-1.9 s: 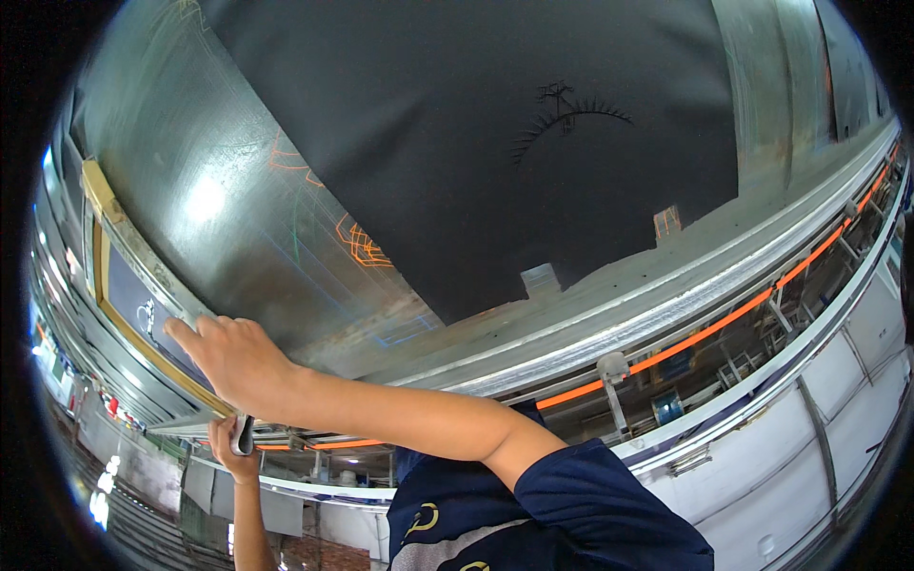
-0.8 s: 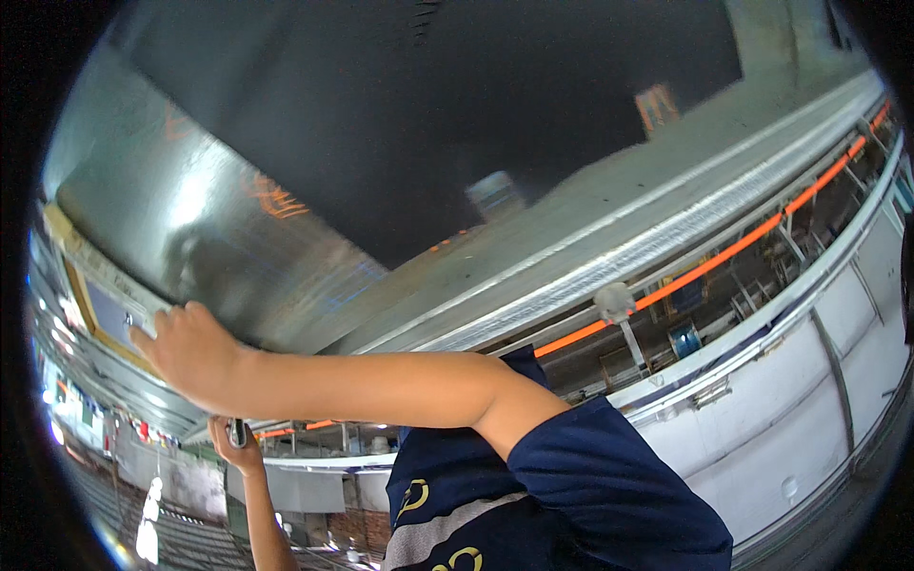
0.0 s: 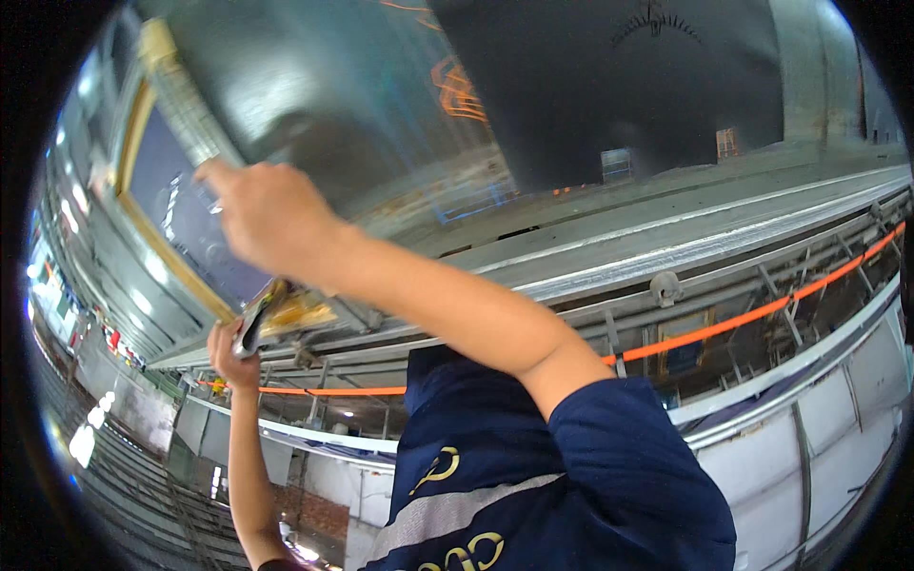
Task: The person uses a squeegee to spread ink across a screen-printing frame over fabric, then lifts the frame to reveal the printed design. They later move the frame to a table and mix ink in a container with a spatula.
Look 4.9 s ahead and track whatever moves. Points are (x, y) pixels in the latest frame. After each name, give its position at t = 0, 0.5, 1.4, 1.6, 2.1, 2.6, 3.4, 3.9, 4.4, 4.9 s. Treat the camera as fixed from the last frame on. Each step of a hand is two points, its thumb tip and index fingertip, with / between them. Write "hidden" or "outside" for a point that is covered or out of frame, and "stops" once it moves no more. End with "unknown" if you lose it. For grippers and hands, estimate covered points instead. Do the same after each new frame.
screen-printing frame with purple mesh: (186, 214) (203, 229) (219, 213) (221, 223) (218, 219) (215, 211) (221, 202) (223, 196) (183, 223) (162, 291)
squeegee with metal handle: (254, 323) (281, 277) (219, 235) (182, 205) (183, 211) (279, 299) (249, 264) (225, 224) (235, 314) (198, 331)
left hand: (245, 335)/(238, 321) (278, 304)/(272, 288) (211, 255)/(210, 230) (178, 227)/(178, 206) (182, 233)/(183, 214) (268, 306)/(271, 290) (243, 271)/(243, 256) (212, 238)/(217, 223) (253, 325)/(229, 316) (207, 340)/(195, 332)
right hand: (226, 206)/(212, 175) (256, 135)/(252, 113) (249, 115)/(256, 100) (244, 124)/(252, 110) (248, 125)/(255, 113) (252, 115)/(257, 103) (266, 111)/(270, 99) (268, 103)/(272, 94) (168, 171)/(172, 158) (158, 270)/(158, 262)

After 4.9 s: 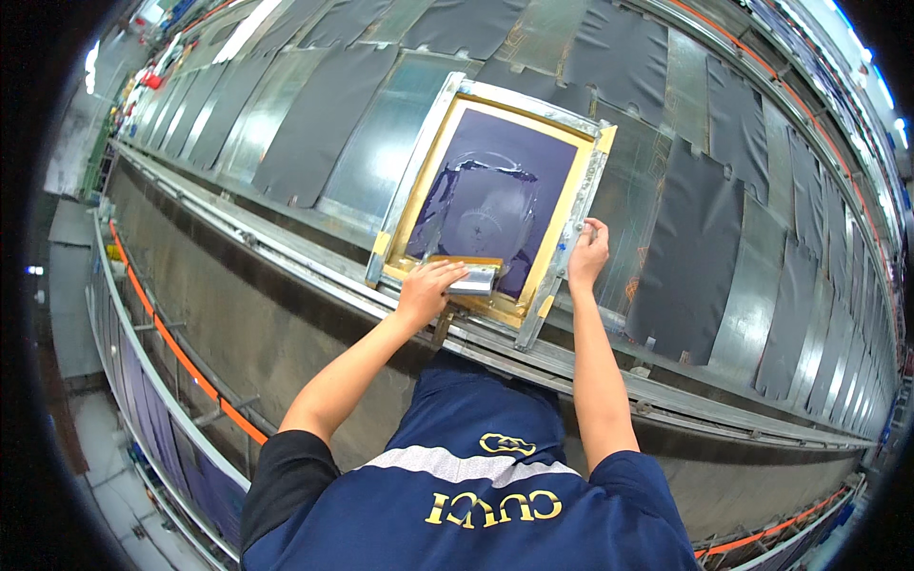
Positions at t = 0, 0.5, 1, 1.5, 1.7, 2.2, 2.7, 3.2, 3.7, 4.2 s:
screen-printing frame with purple mesh: (490, 203) (489, 204) (484, 202) (487, 203) (487, 204) (482, 201) (339, 151) (312, 153) stops
squeegee with metal handle: (464, 276) (484, 220) (479, 236) (476, 254) (495, 185) (472, 268) (315, 212) (284, 215) (299, 180) (302, 172)
left hand: (444, 290)/(467, 272) (462, 222)/(478, 214) (460, 235)/(479, 230) (461, 247)/(478, 243) (477, 187)/(493, 184) (450, 279)/(467, 268) (305, 226)/(317, 207) (275, 219)/(285, 209) (291, 180)/(300, 175) (294, 168)/(304, 164)
right hand: (591, 226)/(590, 222) (581, 226)/(581, 222) (582, 224)/(582, 221) (583, 225)/(583, 221) (582, 224)/(581, 219) (588, 212)/(589, 208) (410, 155)/(416, 155) (371, 150)/(375, 148) stops

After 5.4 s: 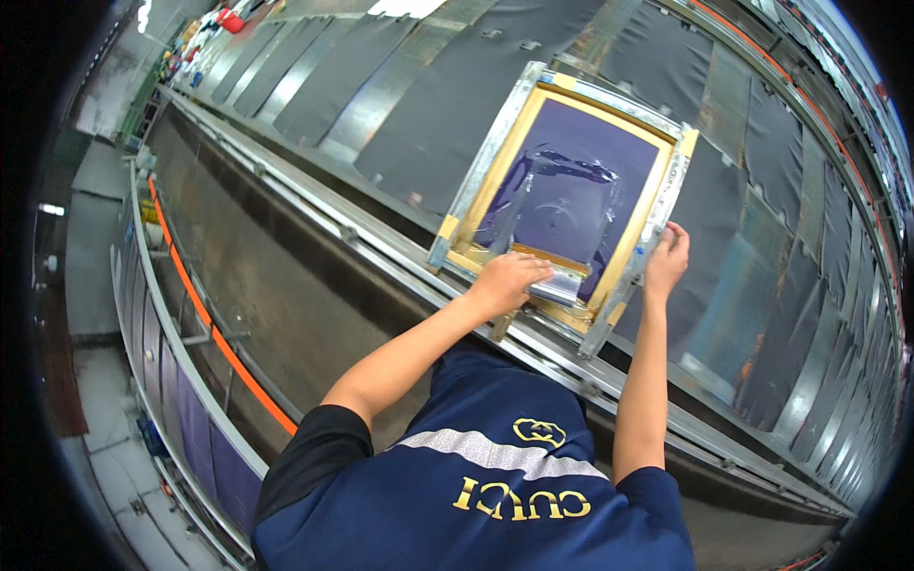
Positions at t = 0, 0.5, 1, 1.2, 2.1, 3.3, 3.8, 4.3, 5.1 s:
screen-printing frame with purple mesh: (563, 203) (431, 139) (428, 141) (435, 140) (432, 140) (318, 98) stops
squeegee with metal handle: (548, 276) (389, 204) (434, 128) (421, 151) (435, 127) (285, 143) (324, 92) (319, 95) (319, 103)
left hand: (524, 290)/(552, 272) (371, 214)/(392, 200) (413, 138)/(429, 130) (406, 154)/(423, 150) (418, 132)/(434, 125) (274, 152)/(285, 140) (310, 101)/(322, 91) (307, 102)/(317, 95) (309, 105)/(319, 100)
right hand: (670, 231)/(668, 227) (514, 165)/(517, 163) (513, 166)/(515, 164) (514, 168)/(517, 166) (512, 166)/(515, 164) (362, 99)/(368, 100) stops

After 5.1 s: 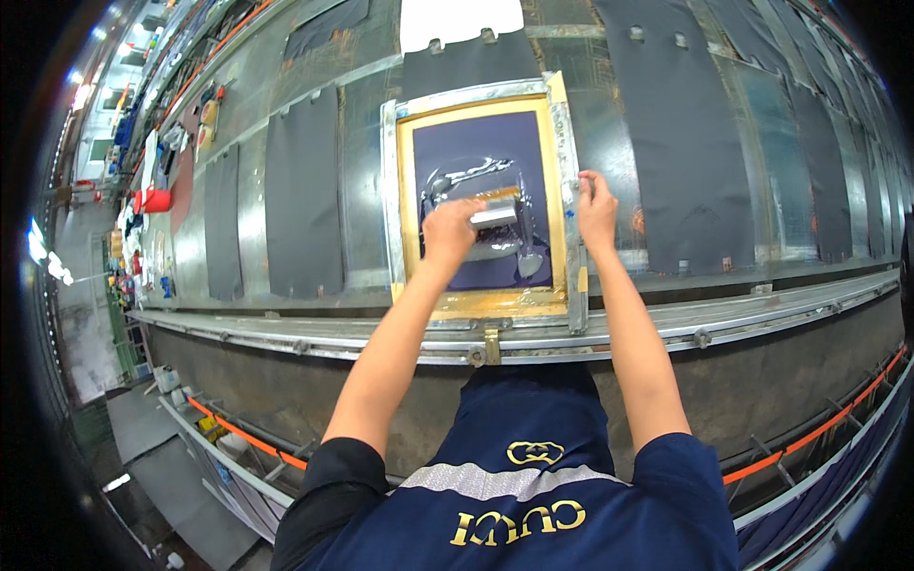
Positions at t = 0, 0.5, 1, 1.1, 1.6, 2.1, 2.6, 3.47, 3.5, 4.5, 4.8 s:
screen-printing frame with purple mesh: (483, 203) (437, 205) (303, 235) (302, 233) (304, 234) (305, 232) (309, 232) (250, 242) (244, 242) (230, 252) (229, 251)
squeegee with metal handle: (487, 210) (453, 286) (314, 299) (312, 309) (302, 221) (302, 221) (302, 230) (261, 293) (254, 293) (228, 258) (226, 273)
left hand: (467, 220)/(484, 205) (440, 307)/(449, 281) (311, 316)/(311, 295) (309, 325)/(310, 305) (291, 235)/(298, 219) (294, 235)/(298, 221) (295, 244)/(300, 232) (260, 308)/(259, 291) (255, 308)/(254, 292) (224, 264)/(225, 257) (222, 276)/(223, 271)
right hand: (585, 180)/(583, 176) (540, 160)/(540, 156) (363, 205)/(367, 201) (361, 206)/(364, 202) (362, 208)/(366, 204) (361, 207)/(366, 203) (366, 207)/(371, 203) (278, 217)/(284, 212) (271, 220)/(277, 216) (252, 237)/(256, 234) (252, 236)/(256, 234)

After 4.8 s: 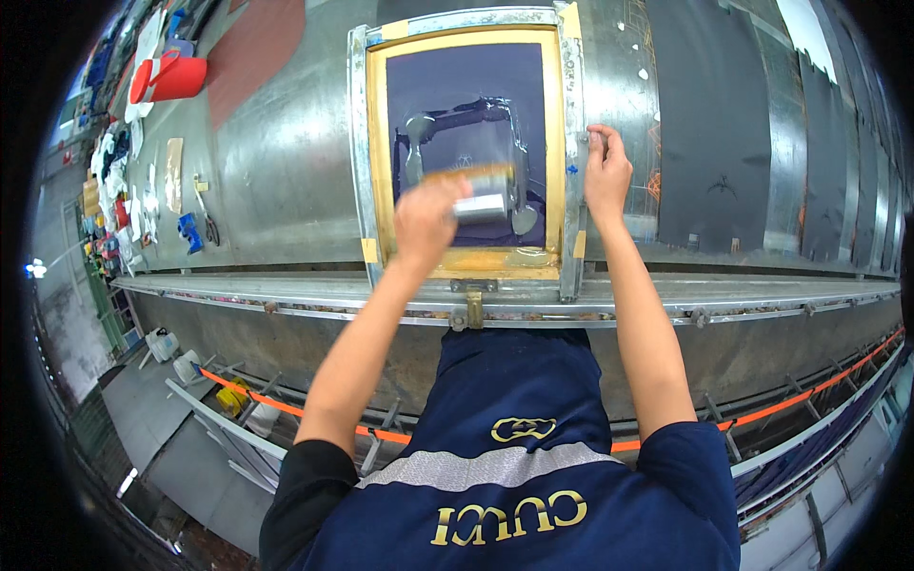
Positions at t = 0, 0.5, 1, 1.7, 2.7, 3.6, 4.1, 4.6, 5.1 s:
squeegee with metal handle: (473, 194) (470, 226) (469, 108) (466, 278) (427, 240) (491, 110) (455, 250) (448, 192) (462, 223)
left hand: (447, 201)/(467, 188) (449, 227)/(471, 218) (441, 119)/(459, 103) (447, 295)/(467, 279) (402, 252)/(424, 234) (465, 122)/(481, 105) (434, 264)/(446, 247) (425, 197)/(434, 182) (444, 248)/(466, 225)

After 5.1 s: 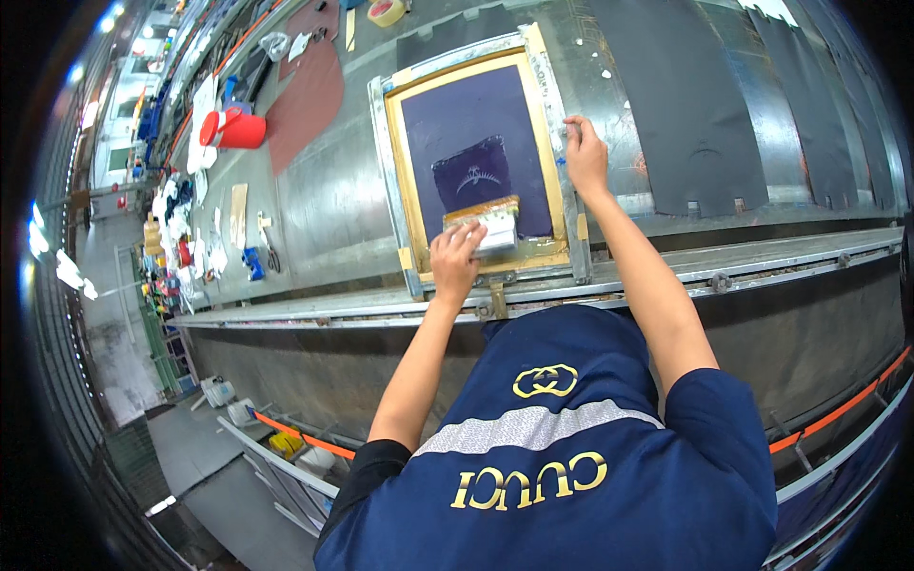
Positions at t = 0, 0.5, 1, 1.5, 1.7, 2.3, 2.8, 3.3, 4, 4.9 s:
screen-printing frame with purple mesh: (477, 157) (481, 167) (377, 181) (213, 317) (204, 344) (241, 407) (227, 388) (214, 381) (200, 371) (194, 375)
squeegee with metal handle: (481, 227) (454, 267) (334, 265) (226, 368) (218, 389) (272, 430) (250, 412) (236, 402) (216, 390) (207, 390)
left hand: (469, 251)/(483, 226) (443, 285)/(437, 266) (305, 271)/(348, 258) (219, 379)/(233, 363) (216, 398)/(225, 388) (270, 437)/(277, 436) (244, 415)/(253, 416) (231, 405)/(240, 405) (213, 393)/(217, 391) (204, 393)/(210, 392)
right hand: (571, 128)/(569, 123) (583, 121)/(582, 116) (575, 53)/(577, 31) (199, 236)/(200, 222) (191, 273)/(191, 266) (222, 375)/(222, 374) (215, 361)/(215, 360) (202, 360)/(202, 358) (192, 356)/(191, 352) (187, 363)/(188, 362)

